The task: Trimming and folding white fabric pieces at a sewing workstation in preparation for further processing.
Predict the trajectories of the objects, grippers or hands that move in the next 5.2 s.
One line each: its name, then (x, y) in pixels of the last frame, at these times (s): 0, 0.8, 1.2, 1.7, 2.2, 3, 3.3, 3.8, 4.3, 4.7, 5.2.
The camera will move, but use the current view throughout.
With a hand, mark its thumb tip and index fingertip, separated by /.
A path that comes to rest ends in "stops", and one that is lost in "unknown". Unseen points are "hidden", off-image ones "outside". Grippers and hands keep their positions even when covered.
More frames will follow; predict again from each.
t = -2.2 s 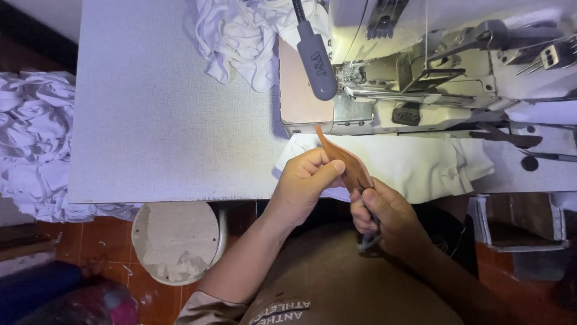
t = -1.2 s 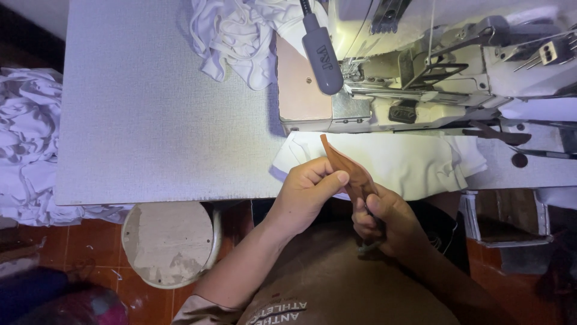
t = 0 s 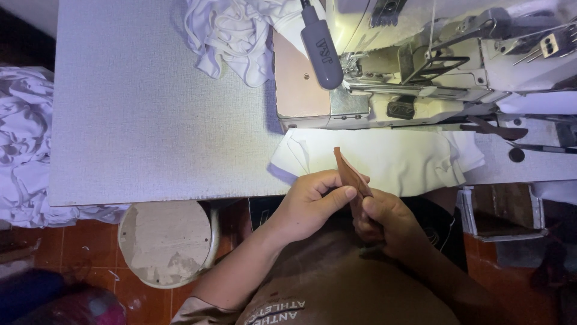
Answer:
brown fabric scrap: (352, 179) (357, 181) (356, 181) (360, 182) (360, 183) (359, 181) (362, 183) (361, 183) (357, 181) (365, 186) (363, 187)
left hand: (359, 182)/(359, 199) (358, 184)/(363, 193) (359, 190)/(360, 197) (357, 196)/(358, 204) (362, 201)/(361, 210) (356, 190)/(359, 202) (364, 191)/(362, 206) (365, 190)/(364, 206) (365, 188)/(365, 205) (366, 190)/(364, 208) (367, 193)/(367, 212)

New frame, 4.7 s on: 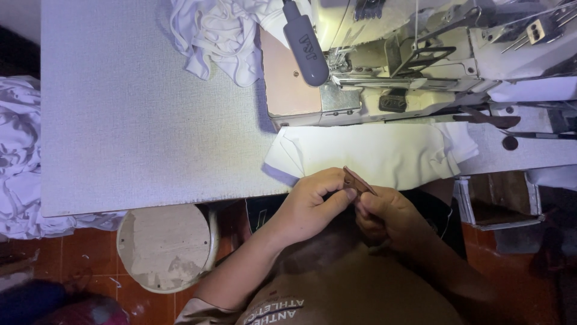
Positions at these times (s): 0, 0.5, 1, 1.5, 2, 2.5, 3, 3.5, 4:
brown fabric scrap: (357, 182) (356, 184) (354, 190) (357, 170) (360, 154) (372, 160) (364, 168) (349, 168) hidden
grey thread snips: (375, 221) (377, 224) (377, 217) (463, 167) (471, 168) (483, 149) (500, 153) stops
left hand: (357, 187)/(357, 206) (358, 190)/(360, 209) (353, 186)/(357, 200) (382, 186)/(386, 169) (358, 162)/(361, 162) (395, 208)/(385, 159) (337, 174)/(334, 158) (341, 183)/(336, 157) (222, 158)/(221, 154)
right hand: (365, 196)/(365, 216) (365, 195)/(368, 218) (371, 208)/(363, 221) (462, 179)/(452, 162) (464, 178)/(465, 162) (487, 158)/(492, 137) (437, 169)/(434, 157) (368, 173)/(366, 176) (307, 171)/(309, 169)

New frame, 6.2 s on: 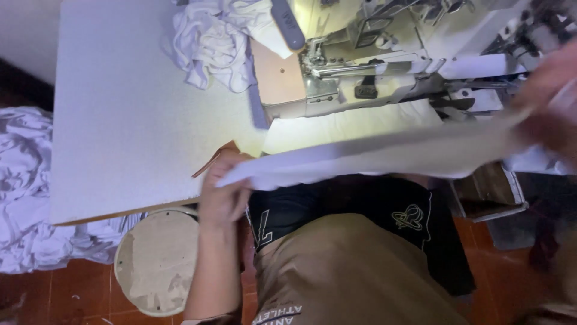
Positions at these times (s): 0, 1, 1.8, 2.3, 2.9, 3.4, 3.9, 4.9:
white fabric panel: (374, 156) (319, 142) (324, 163) (326, 166) (322, 157) (309, 138) (289, 129) (289, 84)
left hand: (252, 170)/(256, 163) (327, 92)/(314, 83) (337, 86)/(320, 58) (340, 93)/(325, 66) (304, 74)/(305, 73) (292, 56)/(293, 51) (270, 4)/(277, 7) (305, 126)/(321, 99)
right hand: (500, 137)/(494, 138) (332, 138)/(335, 138) (331, 158)/(317, 166) (332, 158)/(319, 166) (329, 165)/(321, 173) (320, 132)/(308, 135) (316, 120)/(305, 121) (334, 115)/(327, 97)

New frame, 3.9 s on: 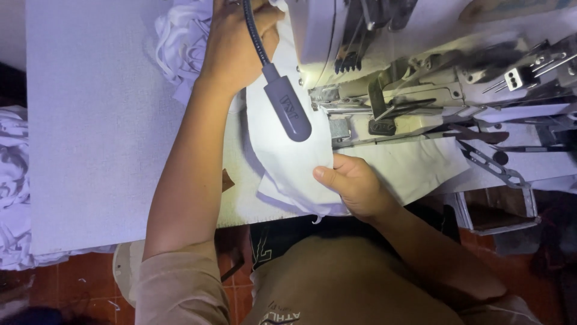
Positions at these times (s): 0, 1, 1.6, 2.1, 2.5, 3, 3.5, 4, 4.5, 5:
white fabric panel: (288, 149) (273, 123) (294, 139) (298, 142) (285, 71) (283, 40) (263, 43) (290, 66) (261, 142) (328, 178)
white fabric panel with trailing strip: hidden hidden hidden hidden hidden hidden hidden hidden (180, 115) (210, 185)
left hand: (265, 24)/(275, 28) (304, 190)/(325, 161) (310, 170)/(293, 143) (306, 128)/(287, 92) (282, 86)/(281, 52) (278, 36)/(271, 19) (225, 8)/(221, 7) (285, 27)/(290, 29) (270, 177)/(274, 178) (220, 223)/(214, 235)
right hand: (317, 170)/(305, 165) (339, 185)/(331, 170) (336, 219)/(326, 214) (332, 180)/(328, 174) (338, 134)/(337, 146) (339, 169)/(342, 152) (357, 180)/(358, 170) (355, 182)/(353, 171) (326, 191)/(328, 167) (401, 160)/(380, 147)

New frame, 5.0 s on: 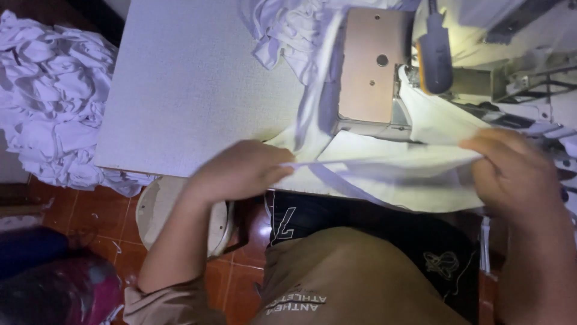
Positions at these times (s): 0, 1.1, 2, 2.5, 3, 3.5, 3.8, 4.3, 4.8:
grey thread snips: hidden hidden (316, 208) (320, 220) (325, 216) (329, 220) (346, 222) (333, 234) (475, 184)
white fabric panel: (406, 158) (384, 148) (389, 152) (388, 155) stops
white fabric panel with trailing strip: (302, 131) (303, 150) (271, 158) (281, 158) (282, 158) (284, 158) (284, 157) (287, 158) (280, 165)
left hand: (291, 173)/(282, 183) (288, 143)/(291, 152) (286, 188)/(291, 197) (290, 196)/(294, 206) (290, 192)/(295, 204) (293, 195)/(300, 207) (294, 194)/(299, 207) (296, 201)/(300, 212) (280, 195)/(287, 192)
right hand: (479, 160)/(460, 144) (544, 202)/(530, 213) (306, 185)/(300, 201) (308, 188)/(302, 204) (314, 196)/(309, 211) (315, 195)/(314, 212) (337, 206)/(326, 223) (310, 201)/(323, 229) (385, 192)/(390, 169)

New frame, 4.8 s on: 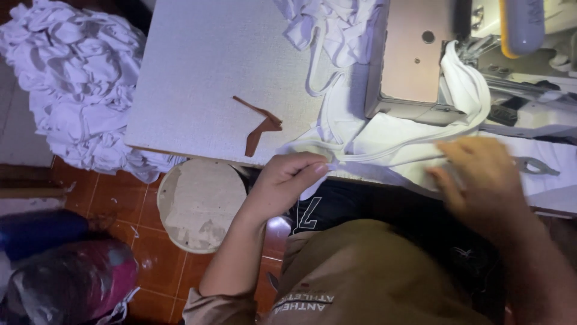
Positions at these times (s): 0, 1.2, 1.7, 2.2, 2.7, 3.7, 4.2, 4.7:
brown fabric scrap: (264, 125) (264, 125) (256, 119) (302, 130) (297, 135) (304, 139) (298, 140) (296, 144)
grey thread snips: (527, 166) (497, 160) stops
white fabric panel: (428, 140) (445, 137) stops
white fabric panel with trailing strip: (325, 140) (203, 41) (205, 78) (220, 121) (225, 129) (227, 122) (223, 119) (224, 119)
left hand: (324, 170)/(330, 168) (151, 10)/outside (183, 29)/outside (265, 133)/(267, 116) (299, 146)/(300, 143) (290, 131)/(301, 138) (293, 130)/(291, 141) (296, 128)/(301, 145)
right hand: (430, 172)/(435, 148) (265, 122)/(265, 127) (258, 153)/(259, 150) (310, 144)/(307, 137) (298, 149)/(302, 149) (310, 135)/(309, 132) (302, 129)/(298, 125) (301, 133)/(296, 129)

